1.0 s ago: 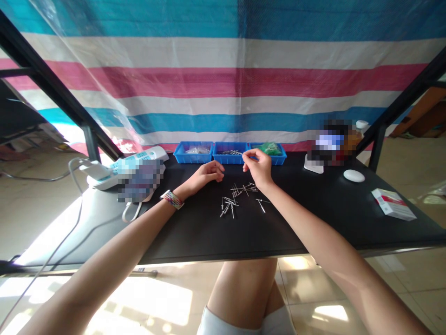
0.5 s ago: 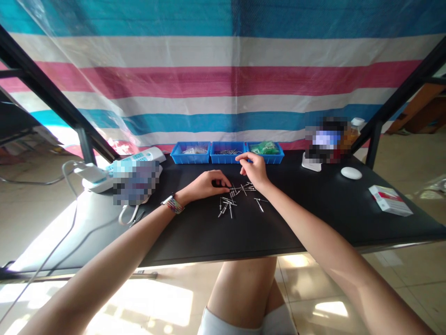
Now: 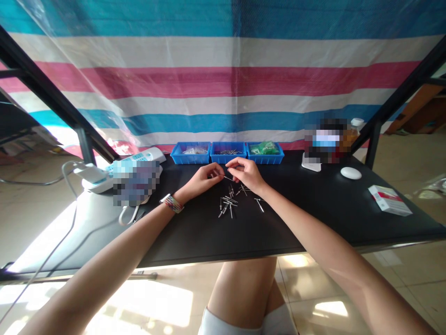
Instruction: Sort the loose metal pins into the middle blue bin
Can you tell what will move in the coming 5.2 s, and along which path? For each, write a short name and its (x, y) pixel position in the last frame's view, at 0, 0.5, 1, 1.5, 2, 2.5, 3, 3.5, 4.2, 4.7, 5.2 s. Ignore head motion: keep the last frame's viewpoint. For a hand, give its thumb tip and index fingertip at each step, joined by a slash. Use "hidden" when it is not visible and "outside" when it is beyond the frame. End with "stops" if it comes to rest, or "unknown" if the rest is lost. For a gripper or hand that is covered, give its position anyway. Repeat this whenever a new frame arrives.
thin metal pin: (228, 179) (223, 168) (224, 174) (225, 169) (223, 169) (225, 168) (225, 168) (221, 170) (224, 169) stops
left hand: (225, 177)/(224, 177) (223, 170)/(222, 169) (228, 177)/(221, 176) (223, 167)/(220, 174) (221, 167)/(217, 175) (224, 171)/(219, 170) (222, 172)/(216, 168) (217, 164)/(214, 174) (220, 170)/(215, 176) (223, 172)/(217, 174) (224, 174)/(217, 173)

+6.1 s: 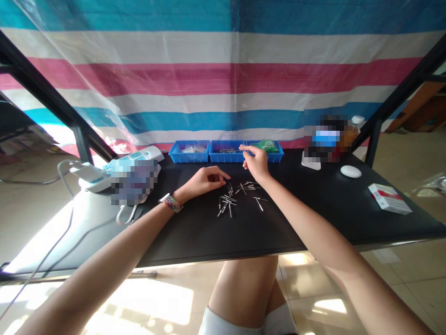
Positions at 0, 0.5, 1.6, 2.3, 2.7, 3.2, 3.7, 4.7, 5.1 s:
thin metal pin: (231, 185) (230, 188) (225, 168) stops
left hand: (228, 183)/(230, 180) (226, 186)/(228, 186) (223, 173)/(218, 167) (218, 163)/(217, 173) (222, 167)/(217, 174) (222, 167)/(217, 168) (216, 160)/(215, 170) (222, 169)/(217, 171) (223, 170)/(218, 170)
right hand: (243, 152)/(239, 151) (243, 161)/(237, 160) (229, 167)/(231, 167) (230, 170)/(232, 168) (229, 169)/(232, 167) stops

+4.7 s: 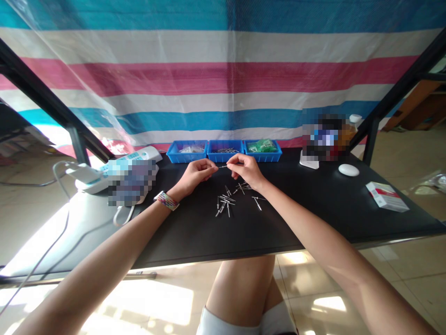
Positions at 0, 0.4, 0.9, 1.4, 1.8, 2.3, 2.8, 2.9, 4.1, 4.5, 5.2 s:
thin metal pin: (222, 167) (222, 167) (227, 154) hidden hidden hidden hidden hidden hidden hidden hidden
thin metal pin: hidden (227, 189) (227, 189) (227, 189) (228, 189) (227, 180) (224, 169) stops
left hand: (220, 168)/(215, 171) (221, 170)/(216, 170) (219, 171)/(214, 171) (221, 176)/(218, 176) (223, 189)/(228, 188) (223, 183)/(221, 183) (223, 171)/(219, 173) (224, 171)/(219, 173) (222, 171)/(216, 172) (222, 172)/(217, 169) (221, 168)/(216, 177)
right hand: (226, 165)/(229, 165) (226, 166)/(228, 165) (232, 156)/(235, 156) (234, 145)/(229, 143) (235, 163)/(231, 162) (230, 165)/(230, 167) (227, 168)/(230, 174) (227, 168)/(230, 174) (228, 167)/(231, 167) (228, 169)/(231, 167) (227, 170)/(231, 166)

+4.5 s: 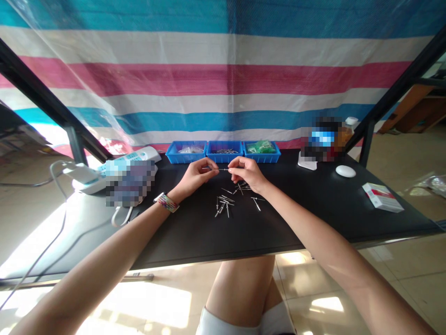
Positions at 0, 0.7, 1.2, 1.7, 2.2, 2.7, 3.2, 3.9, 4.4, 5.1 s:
thin metal pin: (224, 169) (223, 169) (224, 169) (224, 171) (229, 145) hidden hidden hidden hidden hidden
thin metal pin: (227, 191) (227, 191) (227, 191) (227, 191) (227, 191) (228, 192) (225, 173) (224, 170) stops
left hand: (222, 172)/(217, 170) (221, 169)/(216, 177) (221, 170)/(216, 172) (222, 173)/(215, 170) (224, 183)/(224, 181) (226, 190)/(225, 189) (223, 173)/(221, 174) (222, 171)/(216, 167) (222, 171)/(216, 167) (219, 167)/(215, 176)
right hand: (227, 169)/(230, 168) (227, 171)/(230, 167) (229, 168)/(230, 167) (228, 171)/(230, 169) (236, 142)/(234, 144) (235, 162)/(234, 166) (227, 169)/(229, 174) (228, 169)/(230, 171) stops

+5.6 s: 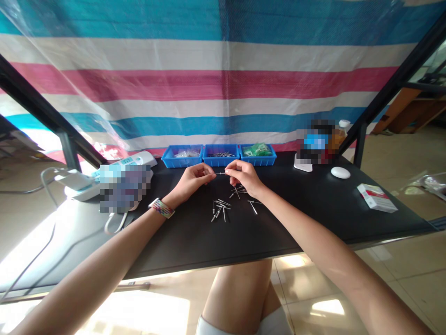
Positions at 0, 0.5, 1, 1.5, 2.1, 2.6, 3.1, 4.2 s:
thin metal pin: (220, 173) (221, 173) (219, 173) (220, 173) (220, 175) (219, 176) (224, 162) hidden
left hand: (219, 176)/(213, 176) (219, 176)/(212, 176) (216, 171)/(214, 180) (219, 176)/(212, 178) (218, 179)/(209, 178) (218, 179)/(209, 179) (218, 181)/(214, 178) (219, 191)/(225, 190)
right hand: (225, 171)/(227, 171) (224, 173)/(226, 172) (224, 174)/(228, 173) (224, 173)/(227, 172) (224, 175)/(226, 173) (223, 177)/(226, 175) (230, 163)/(234, 163) (246, 186)/(240, 186)

